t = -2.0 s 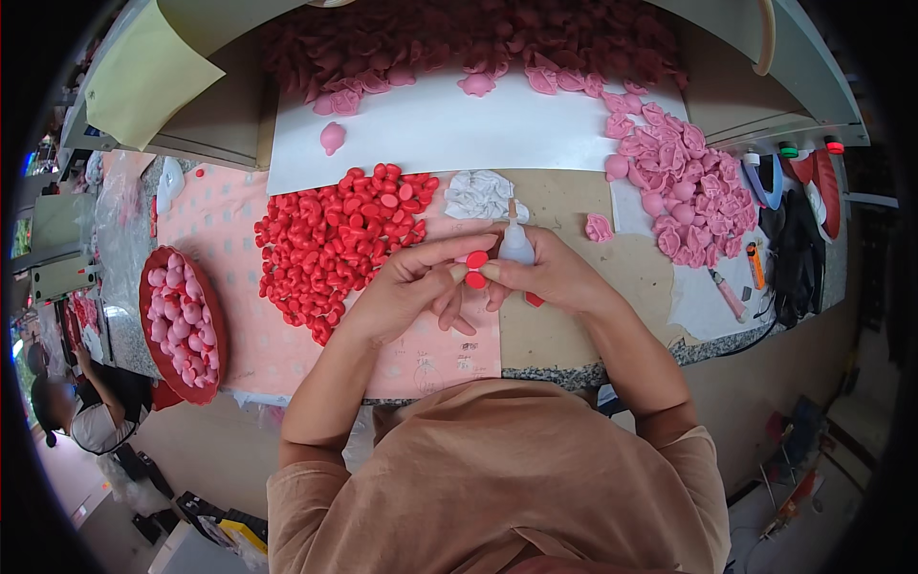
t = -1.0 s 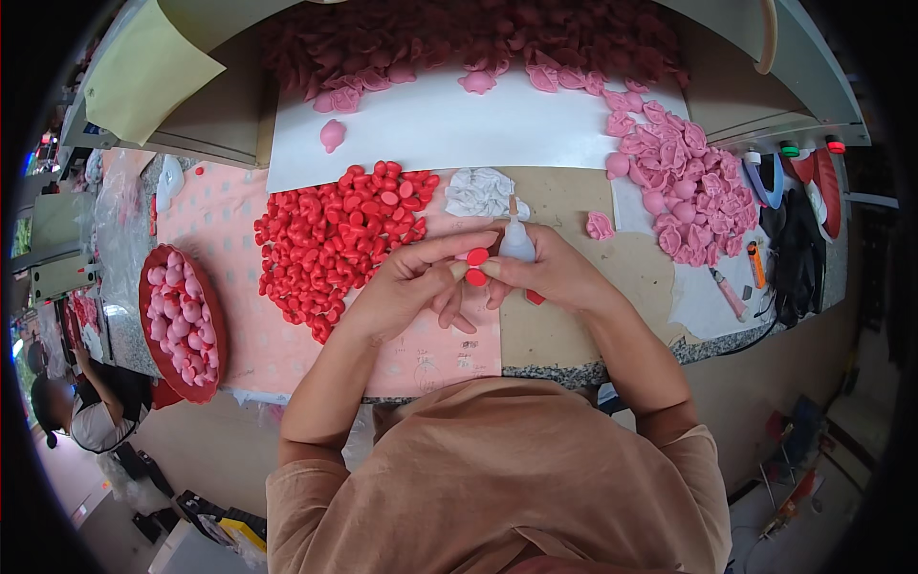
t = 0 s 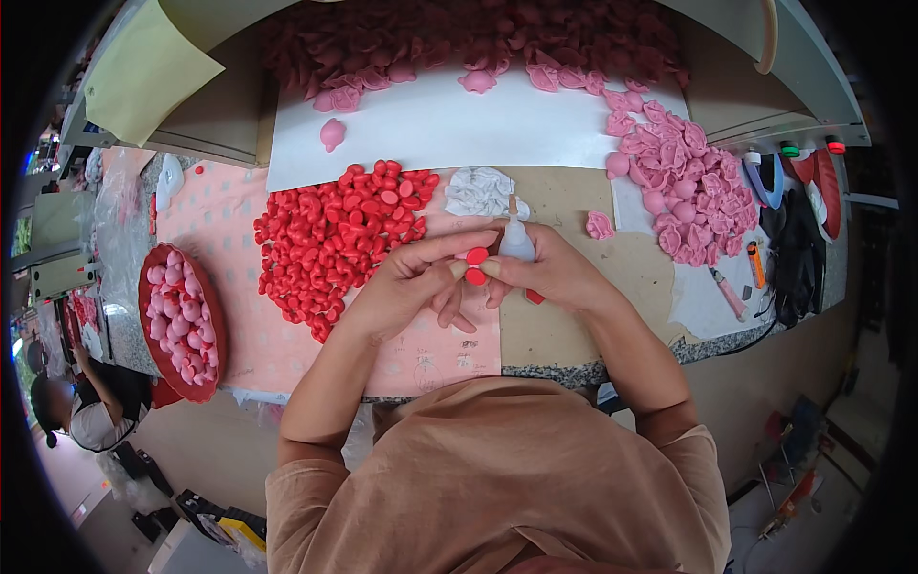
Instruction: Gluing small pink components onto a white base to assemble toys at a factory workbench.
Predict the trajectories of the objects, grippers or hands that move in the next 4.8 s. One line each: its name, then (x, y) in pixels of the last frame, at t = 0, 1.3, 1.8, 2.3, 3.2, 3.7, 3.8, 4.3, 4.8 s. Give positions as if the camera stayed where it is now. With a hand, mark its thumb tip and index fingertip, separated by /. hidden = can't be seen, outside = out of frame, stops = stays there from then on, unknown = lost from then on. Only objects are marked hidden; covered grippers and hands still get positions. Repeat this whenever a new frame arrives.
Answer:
pink toy with red feet: (475, 264) (475, 265) (475, 264) (475, 265) (473, 246) (472, 246) (461, 247) (218, 268) (187, 321)
left hand: (459, 266)/(484, 235) (460, 267)/(486, 236) (457, 274)/(485, 234) (451, 282)/(484, 233) (477, 275)/(476, 213) (479, 272)/(474, 211) (470, 270)/(464, 215) (205, 270)/(193, 245) (195, 313)/(169, 302)
right hand: (486, 265)/(469, 249) (486, 266)/(469, 245) (485, 266)/(468, 245) (486, 265)/(468, 246) (491, 238)/(466, 229) (489, 237)/(469, 232) (481, 238)/(460, 232) (509, 224)/(482, 220) (507, 213)/(479, 214)

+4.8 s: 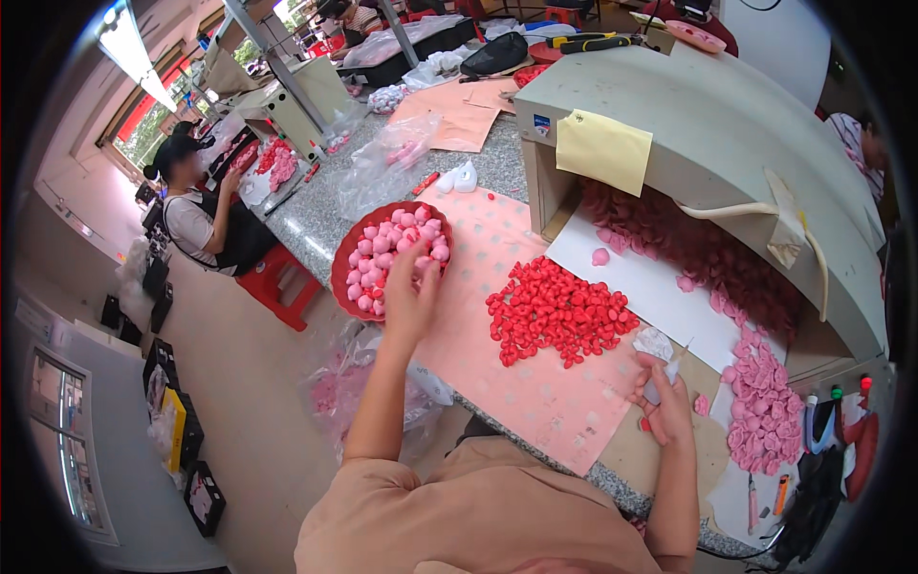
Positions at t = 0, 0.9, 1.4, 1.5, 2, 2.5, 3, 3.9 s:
translucent glue bottle: (661, 383) (694, 436) (693, 438) (696, 438) (686, 444) (683, 450) (645, 346) (665, 346)
pink toy shell: hidden hidden hidden hidden hidden hidden (627, 218) (590, 301)
left hand: (435, 266)/(423, 241) outside (315, 564)/(276, 551) (346, 560)/(308, 553) (628, 214)/(627, 178) (657, 199)/(655, 177) (620, 201)/(639, 211) (598, 279)/(606, 291)
right hand: (658, 364)/(640, 359) (693, 420)/(690, 409) (690, 421)/(690, 414) (692, 422)/(692, 415) (681, 429)/(680, 424) (673, 435)/(676, 426) (634, 352)/(639, 341) (642, 338)/(647, 327)

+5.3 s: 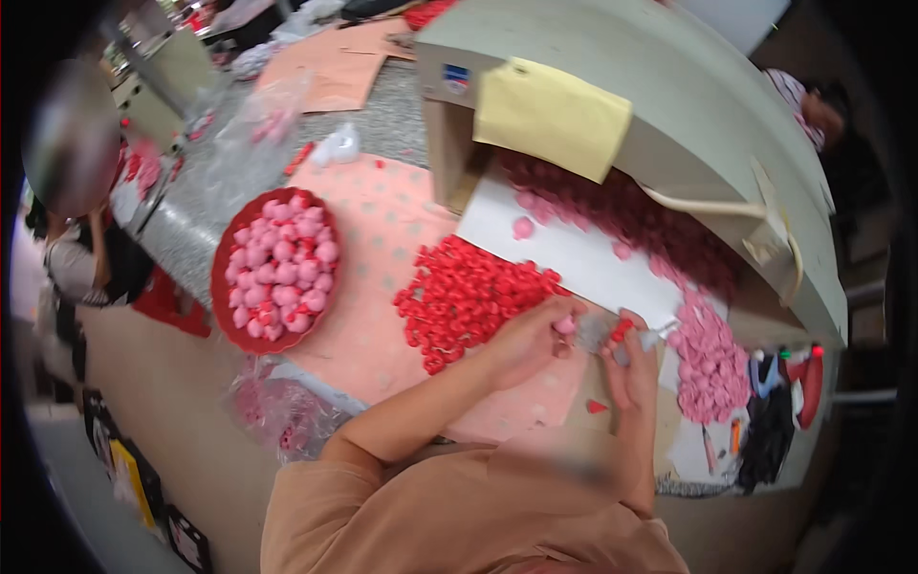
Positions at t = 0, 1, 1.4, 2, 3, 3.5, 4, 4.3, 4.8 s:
translucent glue bottle: (635, 346) (627, 366) (626, 354) (616, 358) (606, 357) (607, 353) (604, 360) (601, 360) (609, 357)
pink toy shell: (565, 324) (593, 335) (580, 310) (577, 325) (587, 338) (587, 335) (582, 341) (578, 342) (594, 329)
red toy feet piece: (620, 331) (612, 347) (605, 334) (589, 341) stops
left hand: (571, 307)/(582, 315) (591, 336)/(603, 324) (581, 317)/(590, 297) (576, 324)/(575, 319) (582, 337)/(589, 332) (579, 334)/(589, 332) (578, 334)/(588, 335) (574, 331)/(582, 332) (581, 342)/(594, 302)
right hand: (633, 326)/(622, 312) (619, 349)/(609, 326) (611, 340)/(603, 321) (593, 347)/(590, 328) (586, 349)/(577, 340) (587, 348)/(576, 336) (584, 351)/(577, 343) (581, 351)/(573, 343) (609, 336)/(589, 336)

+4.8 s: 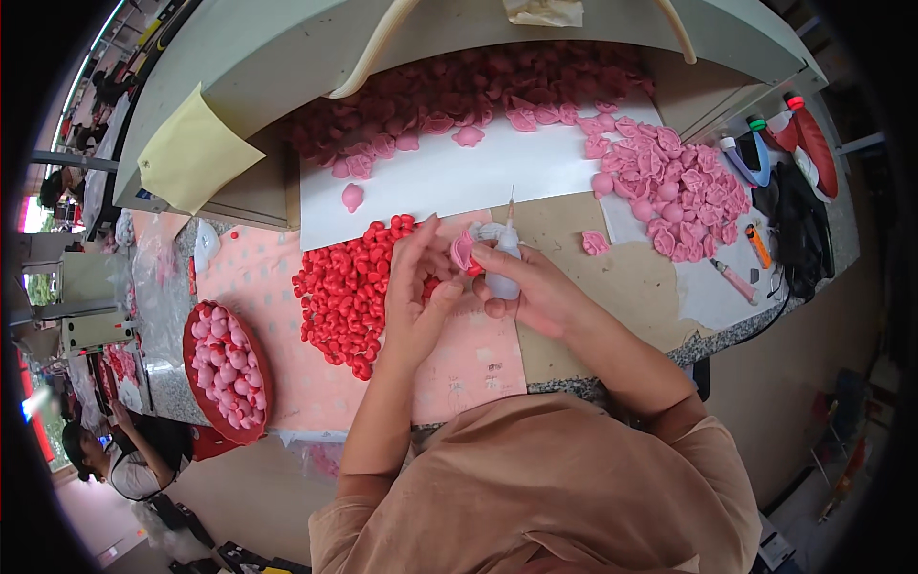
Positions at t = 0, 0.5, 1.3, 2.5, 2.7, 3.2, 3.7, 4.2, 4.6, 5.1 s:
translucent glue bottle: (503, 267) (510, 264) (507, 245) (540, 236) (578, 219) (576, 224) (542, 248) (537, 251) stops
pink toy shell: (462, 251) (397, 242) (398, 235) (452, 263) (474, 259) (470, 264) stops
red toy feet piece: (475, 265) (400, 247) (402, 253) (434, 267) (459, 262) (455, 266) stops
left hand: (453, 277)/(437, 226) (367, 252)/(390, 225) (364, 249)/(391, 224) (419, 252)/(456, 235) (438, 250)/(475, 233) (437, 254)/(469, 244) stops
right hand: (481, 247)/(466, 259) (509, 224)/(465, 252) (482, 263)/(483, 243) (532, 233)/(541, 222) (589, 204)/(570, 208) (578, 212)/(573, 211) (521, 253)/(539, 235) (511, 257)/(531, 239) stops

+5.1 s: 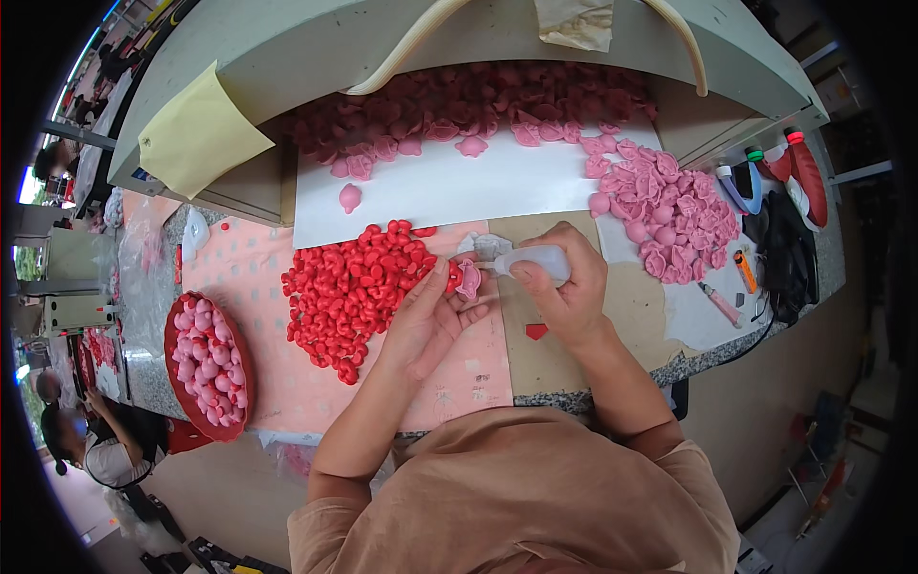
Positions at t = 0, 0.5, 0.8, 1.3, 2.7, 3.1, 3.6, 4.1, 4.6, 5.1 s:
pink toy shell: (468, 278) (467, 280) (468, 280) (466, 278) (470, 278) (471, 278) (471, 277) (466, 270) (461, 259) (457, 253)
left hand: (439, 262)/(472, 256) (438, 262)/(469, 257) (438, 263)/(471, 257) (436, 261)/(472, 260) (438, 263)/(472, 257) (440, 263)/(474, 257) (438, 263)/(470, 257) (435, 264)/(461, 250) (434, 263)/(452, 240) (432, 262)/(446, 234)

